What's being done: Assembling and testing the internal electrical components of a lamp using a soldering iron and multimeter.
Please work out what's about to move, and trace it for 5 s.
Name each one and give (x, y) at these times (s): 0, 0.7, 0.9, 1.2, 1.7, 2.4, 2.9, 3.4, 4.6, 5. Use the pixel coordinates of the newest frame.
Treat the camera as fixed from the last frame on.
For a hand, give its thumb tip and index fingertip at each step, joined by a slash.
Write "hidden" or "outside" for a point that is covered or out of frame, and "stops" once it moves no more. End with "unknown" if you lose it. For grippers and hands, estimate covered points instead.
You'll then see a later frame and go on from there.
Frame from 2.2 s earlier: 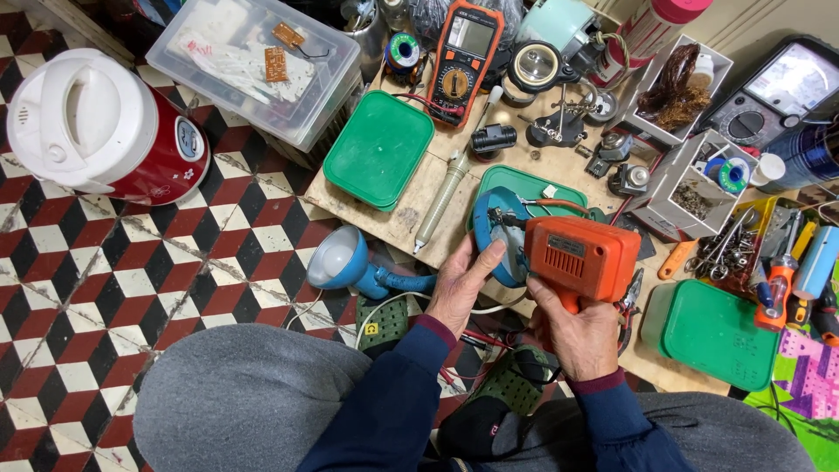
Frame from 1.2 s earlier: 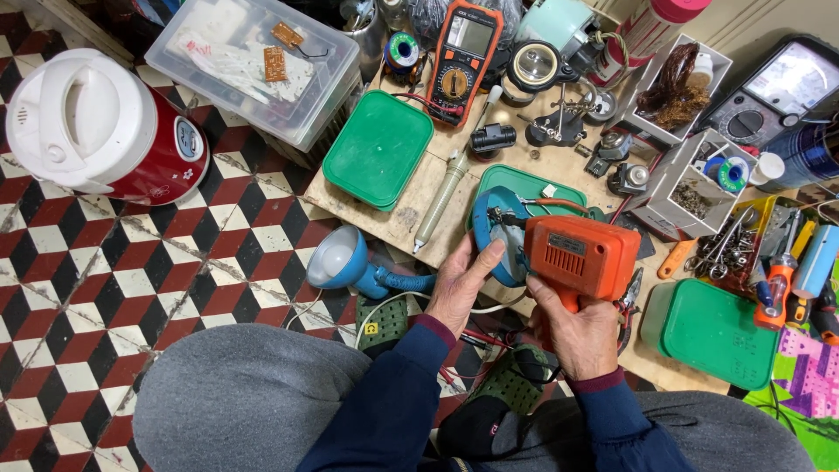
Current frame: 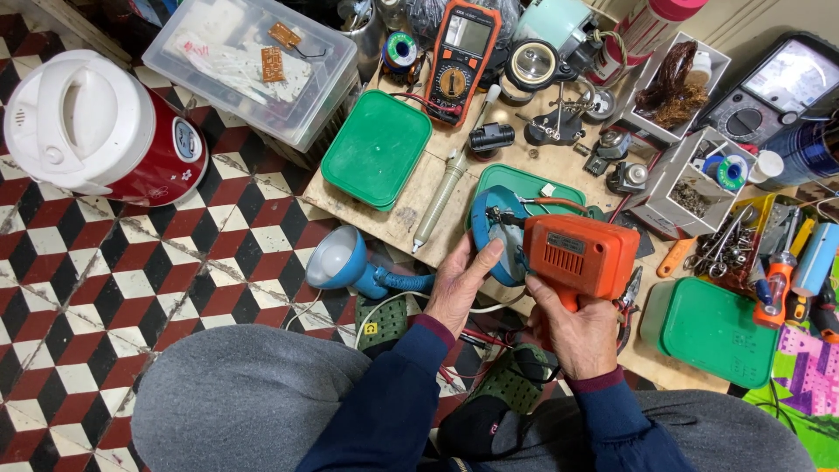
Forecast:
blue desk lamp: (497, 236) (498, 236) (497, 236) (510, 242) (505, 245) (498, 249) (501, 237) (491, 247) (488, 314) (489, 315)
orange soldering gun: (579, 258) (581, 260) (587, 260) (679, 270) outside (696, 352) (704, 336) stops
left hand: (500, 246)/(491, 218) (501, 246)/(491, 219) (503, 245)/(492, 218) (499, 254)/(502, 230) (492, 256)/(497, 235) (493, 251)/(482, 223) (502, 244)/(485, 216) (496, 263)/(478, 230) (478, 315)/(480, 294) (481, 315)/(482, 294)
right hand: (532, 281)/(536, 302) (532, 279)/(533, 301) (537, 279)/(539, 297) (617, 288)/(619, 282) outside (694, 395)/(698, 389) (539, 252)/(552, 239) (522, 224)/(527, 220) (507, 251)/(494, 252) (506, 251)/(496, 248)

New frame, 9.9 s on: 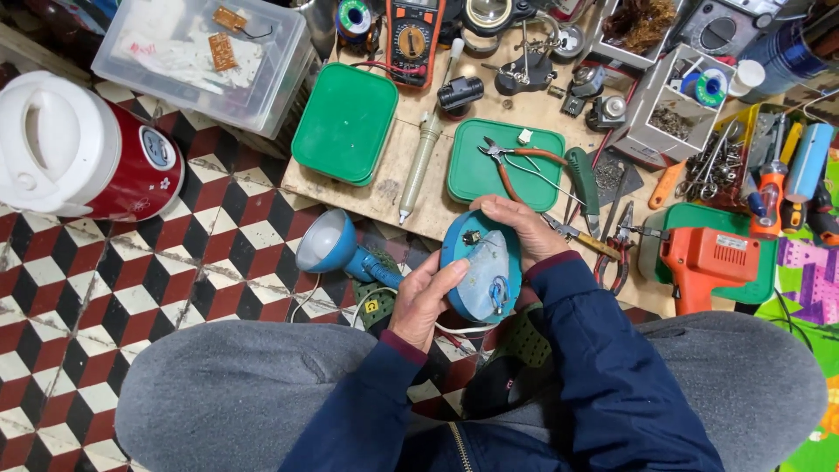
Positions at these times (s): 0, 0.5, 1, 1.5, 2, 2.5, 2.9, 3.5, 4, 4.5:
blue desk lamp: (480, 266) (480, 266) (478, 269) (479, 267) (474, 264) (460, 230) (470, 201) (475, 204) (465, 210) (468, 215)
left hand: (466, 265)/(464, 242) (467, 263)/(466, 234) (465, 267)/(464, 241) (466, 267)/(466, 242) (456, 262)/(454, 236) (437, 232)/(435, 212) (467, 206)/(446, 181) (489, 239)/(453, 198) (476, 270)/(444, 223) (453, 253)/(445, 237)
right hand: (485, 205)/(478, 200) (484, 206)/(478, 201) (485, 208)/(478, 203) (481, 208)/(477, 203) (480, 205)/(477, 201) (495, 198)/(493, 197) (513, 196)/(512, 192) (509, 207)/(511, 189) (504, 201)/(513, 173) (536, 179)/(540, 163)

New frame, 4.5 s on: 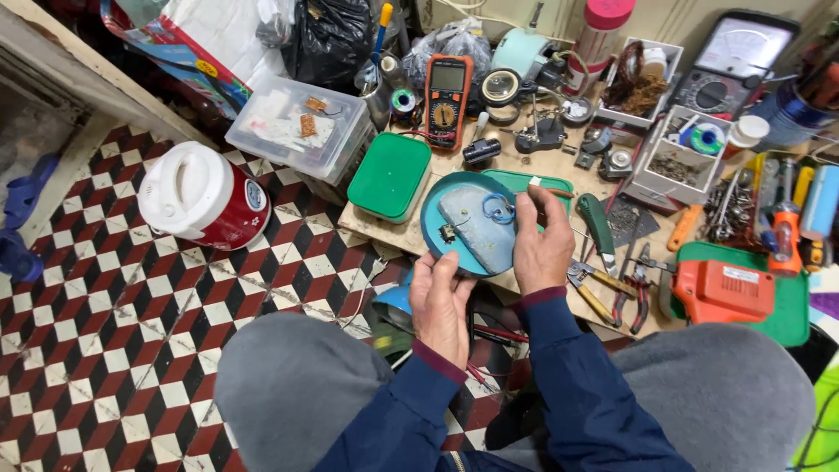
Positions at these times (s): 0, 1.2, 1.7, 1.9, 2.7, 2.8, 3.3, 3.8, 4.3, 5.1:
blue desk lamp: (469, 226) (514, 219) (503, 211) (511, 216) (498, 227) (502, 226) (490, 229) (317, 167) (281, 185) (120, 217)
red digital multimeter test lead: (477, 376) (477, 376) (477, 376) (477, 376) (477, 376) (477, 376) (477, 376) (477, 376) (477, 376) (452, 291)
left hand: (454, 249)/(451, 242) (510, 239)/(500, 229) (486, 228)/(493, 224) (495, 247)/(505, 240) (496, 267)/(496, 253) (500, 261)/(500, 251) (486, 268)/(481, 242) (322, 229)/(309, 186) (280, 230)/(280, 206) (125, 258)/(113, 222)
right hand: (524, 197)/(530, 188) (696, 298)/(688, 290) (728, 245)/(722, 239) (727, 198)/(724, 200) (636, 185)/(639, 187) (628, 197)/(632, 202) (535, 338)/(539, 337) (496, 318)/(504, 311) (477, 340)/(479, 339) (451, 297)/(467, 300)

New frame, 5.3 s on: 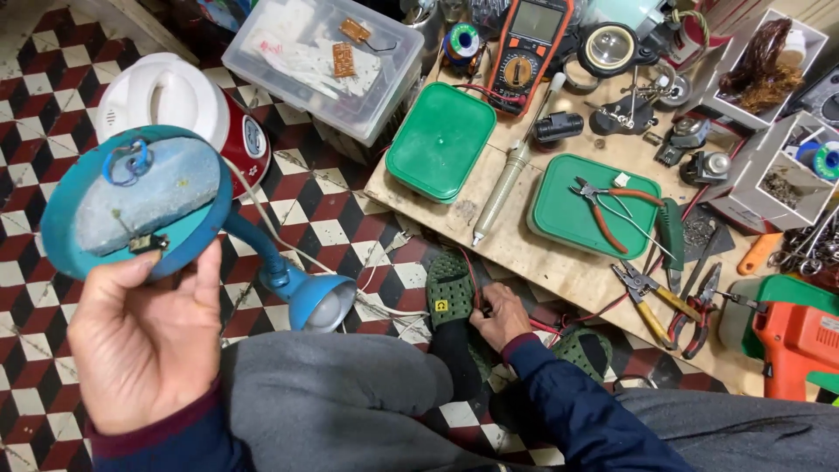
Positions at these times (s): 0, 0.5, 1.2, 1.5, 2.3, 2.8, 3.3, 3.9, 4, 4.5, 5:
blue desk lamp: (139, 206) (172, 205) (143, 228) (159, 225) (211, 209) (210, 205) (199, 214) (216, 216) (219, 210) (292, 187) (505, 215)
red digital multimeter test lead: (473, 282) (418, 267) (345, 282) outside outside (445, 187) (445, 187) (445, 187) (445, 187) (445, 187) hidden
red and black test probes: (544, 328) (544, 328) (544, 328) (544, 328) (544, 328) (544, 328) (515, 318) (510, 314) (508, 308) (686, 304) outside
left hand: (150, 263)/(127, 205) (185, 251)/(181, 216) (162, 262)/(158, 247) (177, 270)/(172, 232) (223, 259)/(226, 217) (218, 261)/(209, 209) (201, 270)/(198, 215) (215, 286)/(214, 225) (216, 282)/(218, 224) (260, 296)/(264, 170) (441, 303)/(463, 209)
right hand: (479, 312)/(480, 303) (456, 263)/(441, 247) (339, 210)/(321, 193) outside/(467, 1) outside (542, 312)/(542, 317) (503, 332)/(510, 331) (503, 315)/(504, 319) (493, 319)/(496, 319) (699, 328)/(687, 294) outside

